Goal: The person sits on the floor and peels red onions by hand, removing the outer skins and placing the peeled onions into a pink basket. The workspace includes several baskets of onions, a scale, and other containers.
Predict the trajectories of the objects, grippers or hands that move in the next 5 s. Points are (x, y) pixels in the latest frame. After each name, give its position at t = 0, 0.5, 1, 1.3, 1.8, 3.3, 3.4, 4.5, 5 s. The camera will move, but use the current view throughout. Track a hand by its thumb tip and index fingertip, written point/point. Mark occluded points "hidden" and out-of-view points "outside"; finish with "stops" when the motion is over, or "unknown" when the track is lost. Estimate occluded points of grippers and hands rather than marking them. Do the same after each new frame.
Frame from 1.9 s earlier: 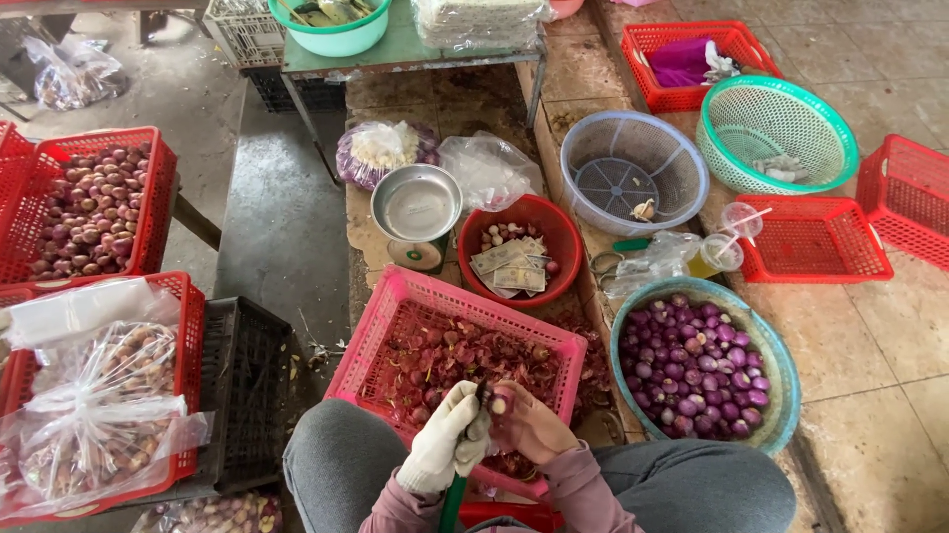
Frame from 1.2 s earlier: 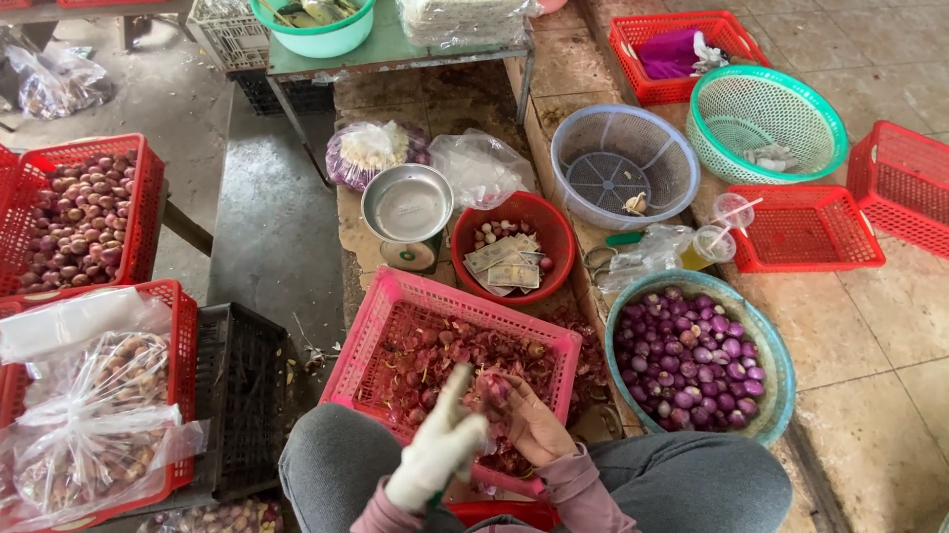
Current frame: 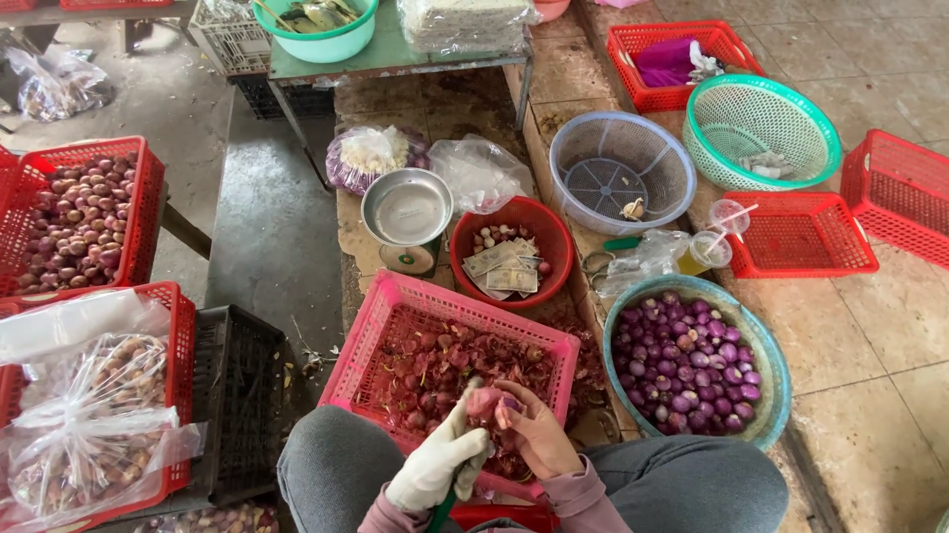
green-handled knife: (455, 477) (466, 471) (476, 430) (471, 478) (446, 466) (452, 480) (451, 477) (447, 471) (474, 428)
left hand: (486, 428)/(479, 384) (474, 394)/(480, 397) (498, 433)/(491, 386) (485, 417)/(488, 382) (451, 395)/(448, 368) (477, 426)/(482, 388) (484, 432)/(482, 387) (468, 407)/(473, 394) (495, 426)/(489, 382)
right hand: (505, 406)/(496, 382) (487, 425)/(494, 407) (506, 400)/(500, 374) (512, 403)/(509, 371) (514, 401)/(505, 376) (502, 399)/(497, 383) (501, 400)/(500, 389) (496, 403)/(485, 393) (506, 396)/(505, 392)

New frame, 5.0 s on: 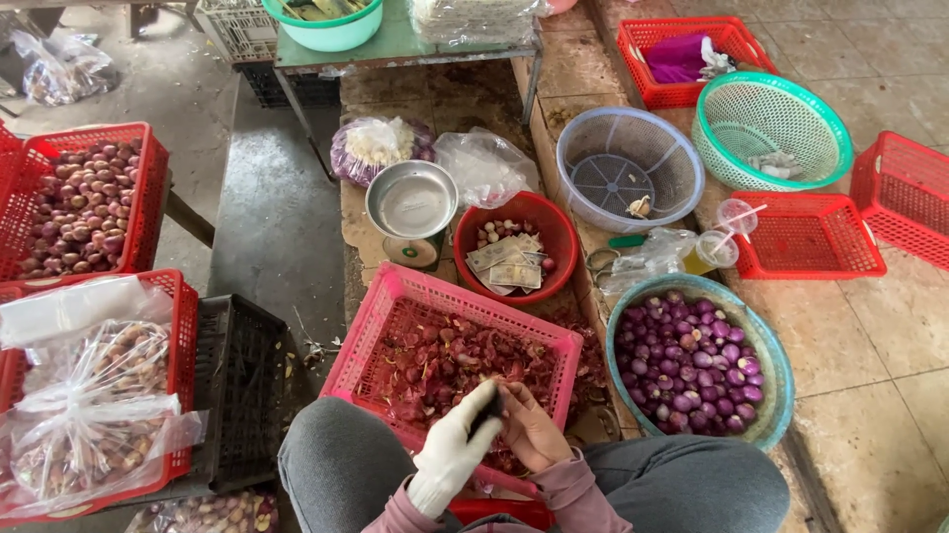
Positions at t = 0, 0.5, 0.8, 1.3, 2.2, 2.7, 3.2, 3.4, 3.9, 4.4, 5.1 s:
green-handled knife: (476, 425) (475, 424) (441, 460) (469, 434) (457, 478) (460, 468) (456, 478) (475, 433) (476, 430) (478, 431) (464, 475)
left hand: (497, 423)/(492, 379) (493, 422)/(487, 381) (448, 388)/(442, 358) (484, 426)/(490, 383) (491, 435)/(479, 378) (469, 397)/(476, 374) (486, 432)/(486, 380) (498, 428)/(495, 385) (497, 426)/(496, 385) (502, 428)/(503, 385) (486, 415)/(473, 367)

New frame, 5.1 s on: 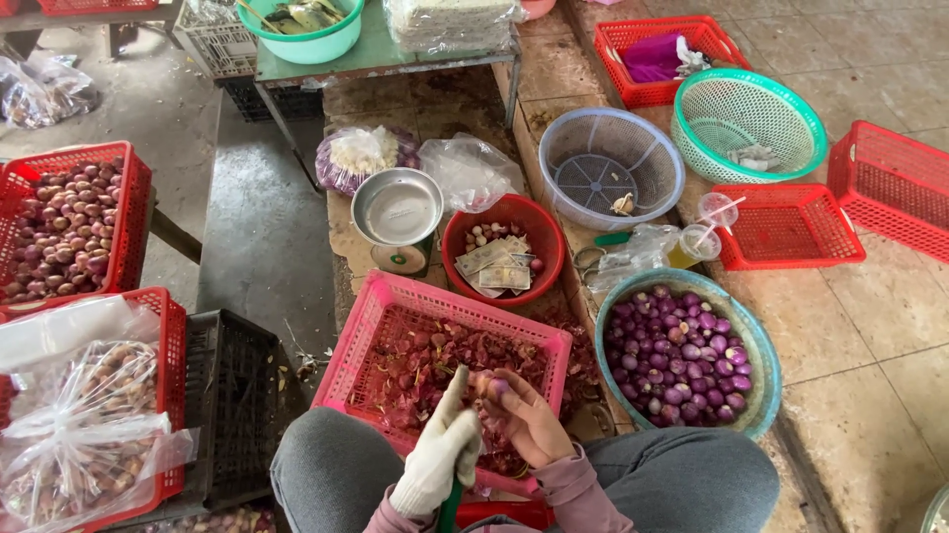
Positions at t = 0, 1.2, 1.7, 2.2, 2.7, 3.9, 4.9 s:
green-handled knife: (457, 477) (469, 433) (450, 480) (454, 475) (445, 471) (443, 465) (429, 469)
left hand: (476, 416)/(462, 369) (487, 424)/(485, 384) (486, 430)/(477, 374) (483, 418)/(483, 379) (464, 402)/(456, 367) (461, 406)/(457, 370) (444, 402)/(451, 374)
right hand: (504, 391)/(493, 374) (500, 396)/(505, 383) (497, 403)/(490, 380) (499, 396)/(494, 379) (498, 404)/(491, 380) (509, 401)/(497, 371) (551, 378)/(540, 354)

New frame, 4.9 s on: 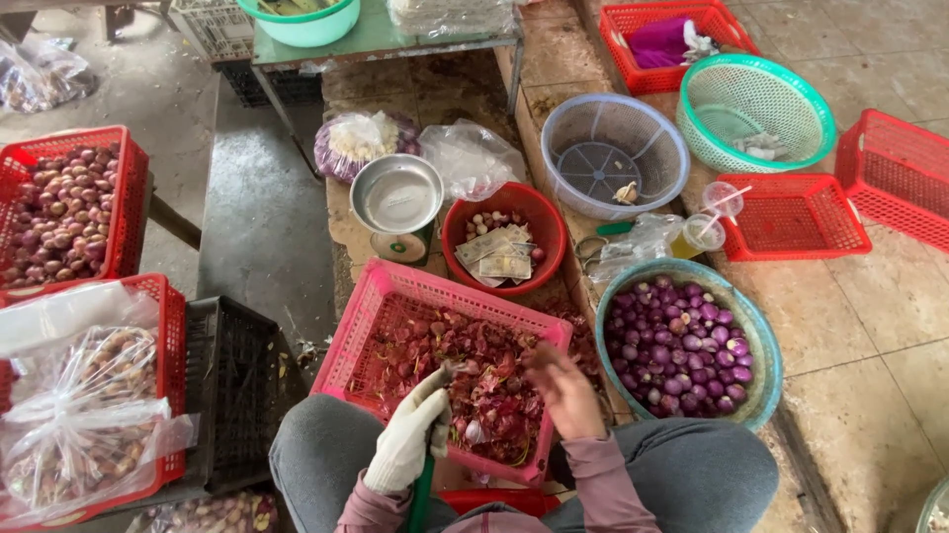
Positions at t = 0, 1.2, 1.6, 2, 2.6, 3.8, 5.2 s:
green-handled knife: (427, 459) (427, 463) (442, 438) (426, 450) (428, 453) (435, 462) (418, 454)
small red onion: hidden (461, 378) (462, 373) (462, 377) (470, 373) (489, 365) hidden
left hand: (443, 392)/(450, 364) (453, 413)/(444, 373) (459, 397)/(452, 376) (436, 384)/(435, 358) (444, 399)/(434, 359) (456, 405)/(437, 360) (424, 422)/(419, 393)
right hand: (551, 369)/(540, 345) (465, 386)/(457, 363) (466, 382)/(466, 364) (471, 380)/(460, 362) (480, 378)/(468, 359) (502, 360)/(483, 363) (435, 347)/(412, 318)

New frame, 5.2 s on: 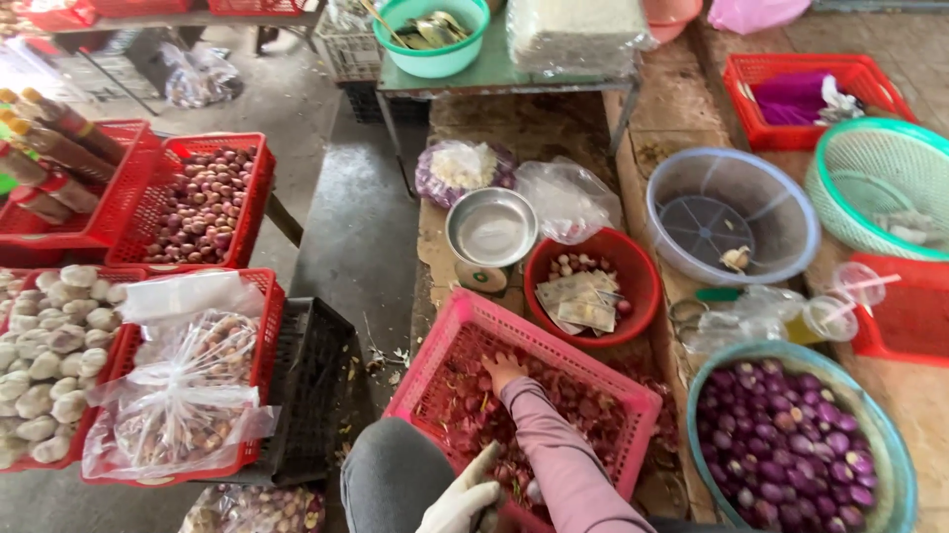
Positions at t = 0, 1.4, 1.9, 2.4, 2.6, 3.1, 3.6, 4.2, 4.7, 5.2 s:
green-handled knife: (486, 517) (537, 481) (535, 477) (516, 519) (538, 482) (488, 505) (512, 522) (525, 495) outside (502, 527)
left hand: (498, 485)/(492, 447) (554, 485)/(541, 434) (554, 477)/(546, 433) (549, 455)/(541, 457) (565, 486)/(557, 473) (519, 443)/(512, 408) (545, 457)/(544, 427) (548, 463)/(547, 424) (557, 500)/(546, 428) (542, 492)/(531, 425)
right hand: (502, 390)/(482, 356) (561, 451)/(556, 435) (559, 452)/(563, 437) (567, 450)/(554, 427) (565, 455)/(550, 433) (568, 455)/(557, 442) (569, 454)/(561, 436) stops

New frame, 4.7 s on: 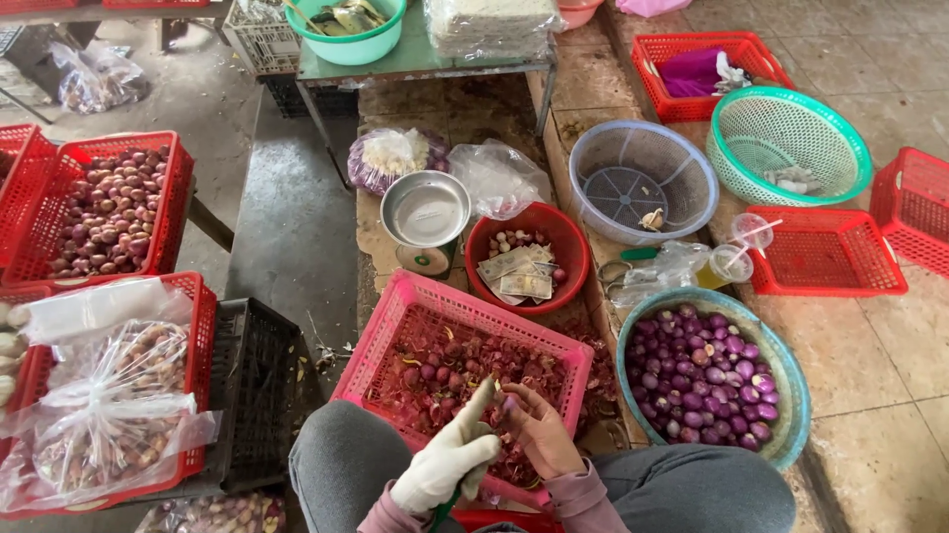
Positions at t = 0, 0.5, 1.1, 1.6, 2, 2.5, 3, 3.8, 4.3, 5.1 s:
green-handled knife: (458, 480) (452, 473) (464, 467) (474, 472) (467, 470) (488, 439) (474, 454) (466, 474) (451, 473) (482, 434)
left hand: (499, 440)/(489, 380) (486, 435)/(475, 380) (473, 399)/(481, 395) (488, 408)/(493, 394) (476, 401)/(480, 379) (509, 437)/(508, 391) (498, 420)/(496, 384) (492, 426)/(497, 390) (468, 414)/(468, 377) (506, 430)/(502, 393)
right hand: (512, 405)/(503, 386) (512, 405)/(506, 386) (510, 411)/(497, 388) (514, 409)/(507, 384) (517, 407)/(514, 377) (520, 405)/(524, 394) (514, 406)/(520, 392) (527, 386)/(512, 392) (522, 398)/(516, 388) (510, 406)/(510, 390)

